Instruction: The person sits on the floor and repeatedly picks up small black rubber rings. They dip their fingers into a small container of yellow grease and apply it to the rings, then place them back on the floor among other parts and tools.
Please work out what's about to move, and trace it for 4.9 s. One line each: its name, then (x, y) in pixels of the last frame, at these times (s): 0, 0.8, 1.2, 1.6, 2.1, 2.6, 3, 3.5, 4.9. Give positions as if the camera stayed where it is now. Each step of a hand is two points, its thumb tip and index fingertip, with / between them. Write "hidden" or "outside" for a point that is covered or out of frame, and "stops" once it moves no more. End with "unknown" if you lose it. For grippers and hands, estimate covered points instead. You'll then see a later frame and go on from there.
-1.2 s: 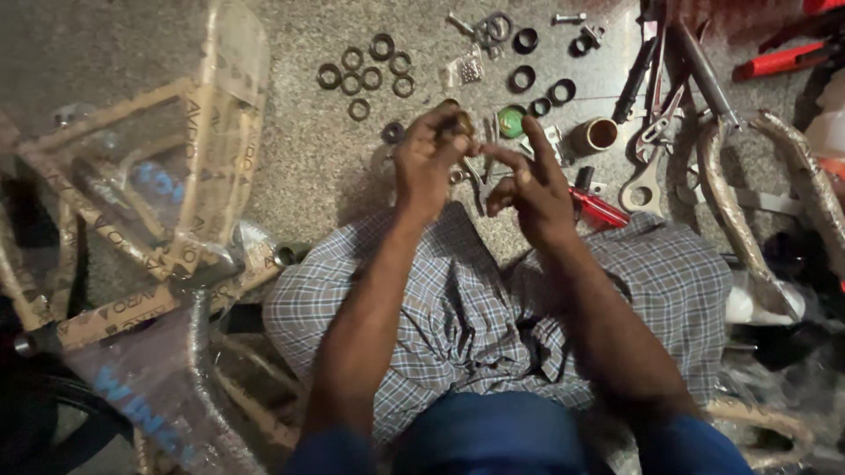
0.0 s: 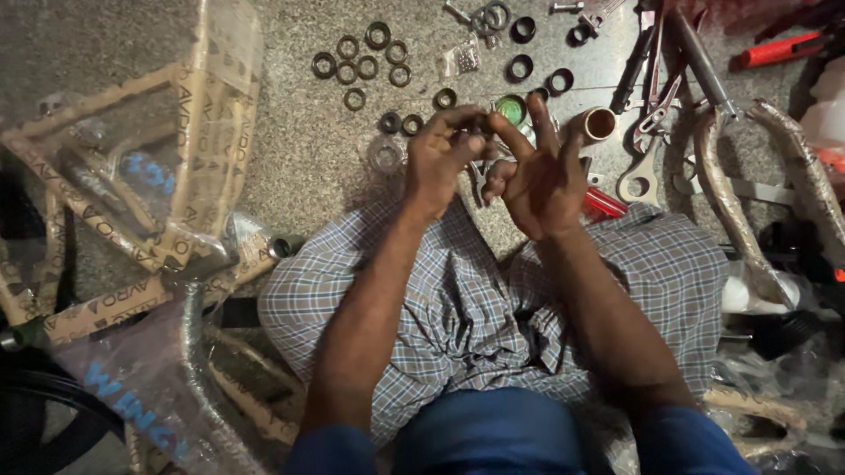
small black greased ring: (475, 127) (470, 132) (465, 134) (476, 145) (492, 149) (477, 143) (486, 149) (474, 155) (473, 159)
left hand: (480, 139)/(476, 111) (477, 150)/(474, 116) (479, 149)/(480, 120) (478, 154)/(486, 128) (496, 161)/(493, 127) (480, 149)/(479, 121) (468, 142)/(483, 124) (454, 130)/(482, 143) (473, 160)/(472, 126)
right hand: (585, 131)/(531, 97) (518, 161)/(527, 108) (513, 162)/(542, 102) (498, 183)/(520, 119) (506, 184)/(518, 113) (493, 189)/(487, 144) (515, 181)/(500, 141) (493, 197)/(491, 160) (480, 200)/(482, 145)

